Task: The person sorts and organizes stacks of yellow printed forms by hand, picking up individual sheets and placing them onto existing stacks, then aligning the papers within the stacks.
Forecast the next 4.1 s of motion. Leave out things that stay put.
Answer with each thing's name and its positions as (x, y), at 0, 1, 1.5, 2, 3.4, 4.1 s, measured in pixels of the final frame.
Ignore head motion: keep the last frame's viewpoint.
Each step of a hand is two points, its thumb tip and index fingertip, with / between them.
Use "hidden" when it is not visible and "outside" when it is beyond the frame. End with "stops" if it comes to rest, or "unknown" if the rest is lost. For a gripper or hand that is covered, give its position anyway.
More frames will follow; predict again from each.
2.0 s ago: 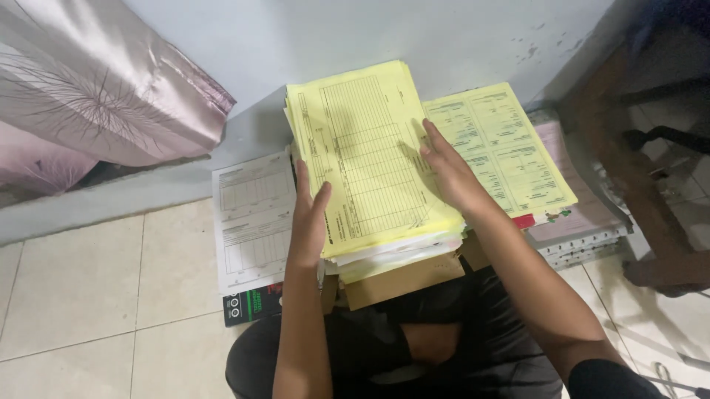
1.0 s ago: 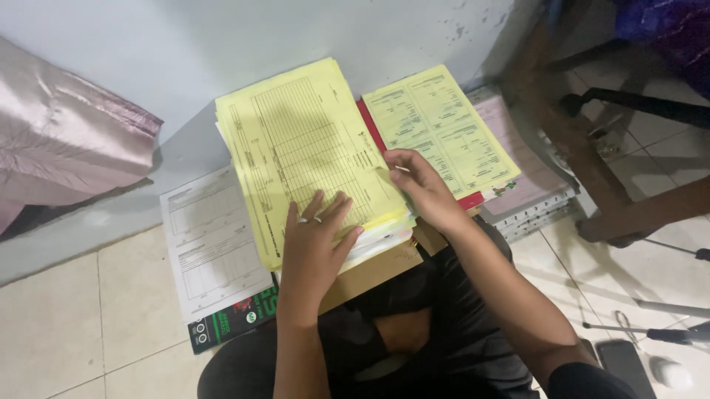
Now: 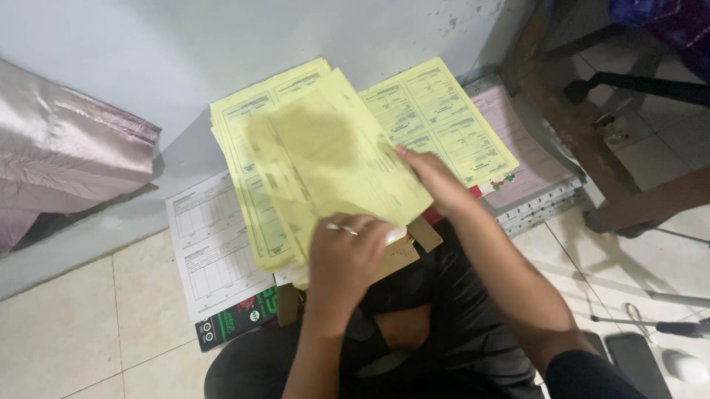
yellow form with lined table: (333, 168) (452, 136) (436, 129) (434, 129) (435, 129) (440, 122)
left hand: (384, 231)/(388, 227) (348, 187)/(329, 164) (347, 187)/(328, 164) (346, 188)/(327, 165) (348, 190)/(326, 168) (457, 194)/(445, 142)
right hand: (397, 145)/(386, 166) (490, 116)/(489, 105) (471, 110)/(467, 102) (471, 109)/(468, 99) (486, 139)/(486, 117) (453, 91)/(456, 65)

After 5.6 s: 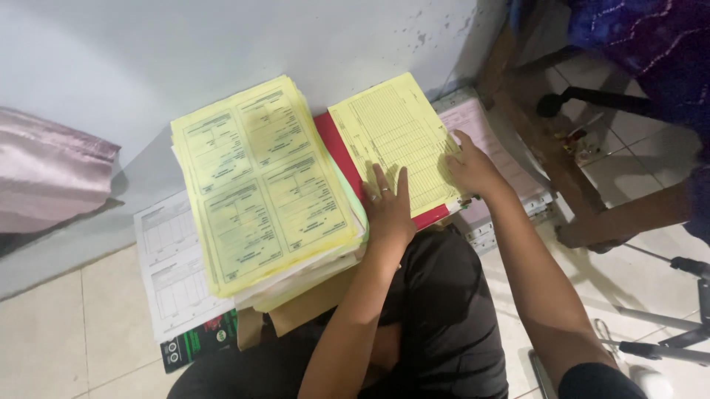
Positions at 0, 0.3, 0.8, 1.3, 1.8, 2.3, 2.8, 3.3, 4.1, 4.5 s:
yellow form with lined table: (402, 150) (388, 156) stops
yellow four-panel form: (262, 180) (262, 180) (262, 180) (262, 180) (262, 180) (256, 173) (243, 180) (244, 182) (234, 187) (239, 183)
left hand: (405, 224)/(402, 170) (410, 238)/(413, 221) (223, 286)/(213, 263) (224, 222)/(207, 194) (242, 225)/(225, 198) (243, 220)/(221, 194) (206, 225)/(220, 211) (233, 254)/(242, 252) (240, 256)/(246, 243) (243, 250)/(244, 242)
right hand: (448, 161)/(455, 134) (425, 165)/(439, 133) (258, 235)/(250, 204) (243, 250)/(239, 211) (293, 181)/(319, 155) (285, 220)/(273, 190) (270, 265)/(263, 246) (283, 247)/(289, 238) (259, 250)/(269, 252) (280, 258)/(273, 241)

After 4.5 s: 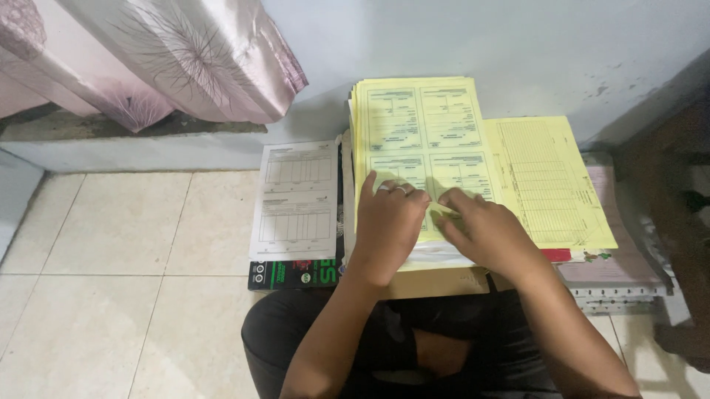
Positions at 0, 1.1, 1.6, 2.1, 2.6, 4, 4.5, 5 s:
yellow four-panel form: (426, 151) (545, 177) (569, 175) (558, 179) (561, 176) (571, 166) stops
left hand: (420, 207)/(423, 202) (497, 247)/(499, 200) (441, 185)/(430, 155) (442, 184)/(430, 154) (444, 184)/(431, 151) (442, 189)/(429, 153) (430, 240)/(431, 202) (409, 218)/(411, 214)
right hand: (450, 228)/(446, 211) (571, 193)/(563, 194) (584, 182)/(584, 167) (582, 183)/(579, 171) (581, 181)/(580, 171) (580, 184)/(596, 158) (453, 257)/(436, 208) (450, 219)/(443, 216)

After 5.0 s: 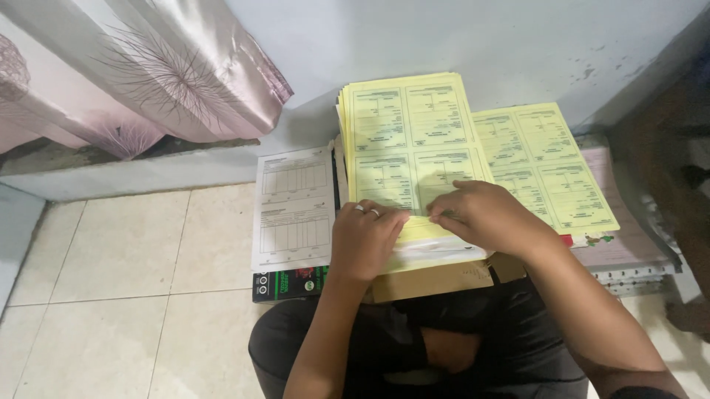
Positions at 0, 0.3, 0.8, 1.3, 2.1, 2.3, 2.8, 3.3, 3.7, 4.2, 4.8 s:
yellow four-panel form: (413, 152) (414, 154) (412, 157) (407, 158) (447, 186) (480, 178) (502, 176) (529, 159) (543, 165) (534, 161) (534, 160)
left hand: (402, 220)/(404, 216) (410, 218)/(409, 213) (409, 213)/(403, 200) (382, 213)/(382, 210) (488, 277)/(477, 248) (436, 200)/(431, 178) (425, 180)/(424, 162) (475, 185)/(457, 157) (470, 191)/(450, 156) stops
right hand: (443, 218)/(436, 215) (440, 213)/(450, 216) (464, 200)/(465, 200) (454, 194)/(472, 167) (500, 165)/(496, 170) (536, 171)/(530, 175) (557, 170)/(548, 171) (584, 156)/(576, 153) (583, 150)/(580, 148) (578, 153)/(574, 150) (574, 151)/(569, 150)

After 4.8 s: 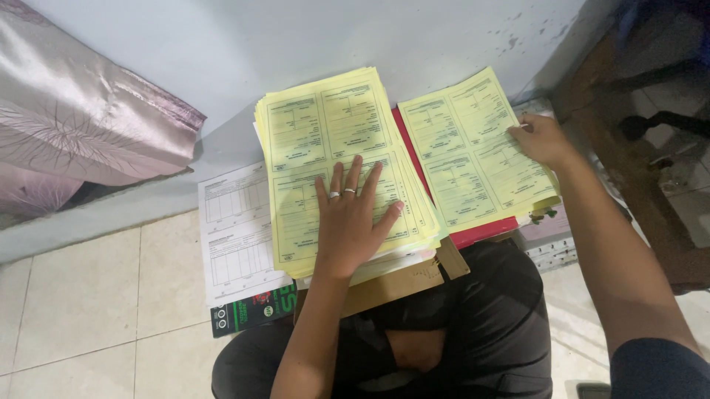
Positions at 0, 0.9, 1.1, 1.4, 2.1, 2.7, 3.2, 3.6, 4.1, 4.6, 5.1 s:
yellow four-panel form: (473, 147) (482, 152) (489, 146) (489, 146) (496, 151) (490, 155) (480, 154) stops
left hand: (401, 204)/(377, 167) (522, 145)/(484, 123) (482, 147)/(434, 130) (477, 145)/(429, 129) (497, 158)/(426, 150) (489, 164)/(423, 156) (553, 183)/(550, 169) (348, 208)/(332, 181) (352, 216)/(331, 186) stops
right hand: (512, 131)/(509, 130) (524, 122)/(527, 107) (521, 118)/(523, 94) (515, 118)/(517, 97) (571, 173)/(574, 153) (561, 177)/(565, 157) (539, 183)/(551, 151) (449, 193)/(452, 157) (543, 186)/(553, 165) (554, 197)/(554, 201) (564, 195)/(559, 191)

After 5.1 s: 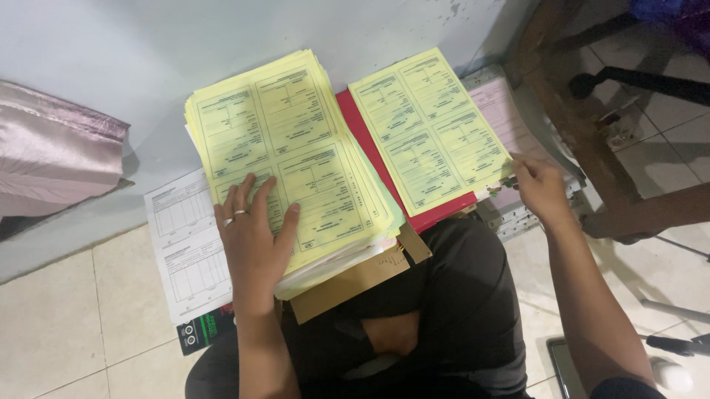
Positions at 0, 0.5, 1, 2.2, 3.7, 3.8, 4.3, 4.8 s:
yellow four-panel form: (429, 127) (428, 128) (427, 129) (414, 143) stops
yellow four-panel form: (278, 158) (278, 158) (278, 158) (278, 158) (271, 174) (276, 173) (270, 172) (262, 166)
left hand: (297, 207)/(274, 179) (295, 206)/(273, 180) (293, 207)/(271, 181) (298, 214)/(258, 179) (311, 249)/(312, 246) (295, 238)/(296, 232) (279, 225)/(276, 226) (242, 222)/(250, 226)
right hand: (516, 165)/(511, 162) (515, 167)/(507, 158) (513, 166)/(509, 156) (384, 181)/(375, 157) (356, 184)/(356, 164) (361, 177)/(361, 170) (362, 172)/(353, 165) (346, 194)/(344, 145)

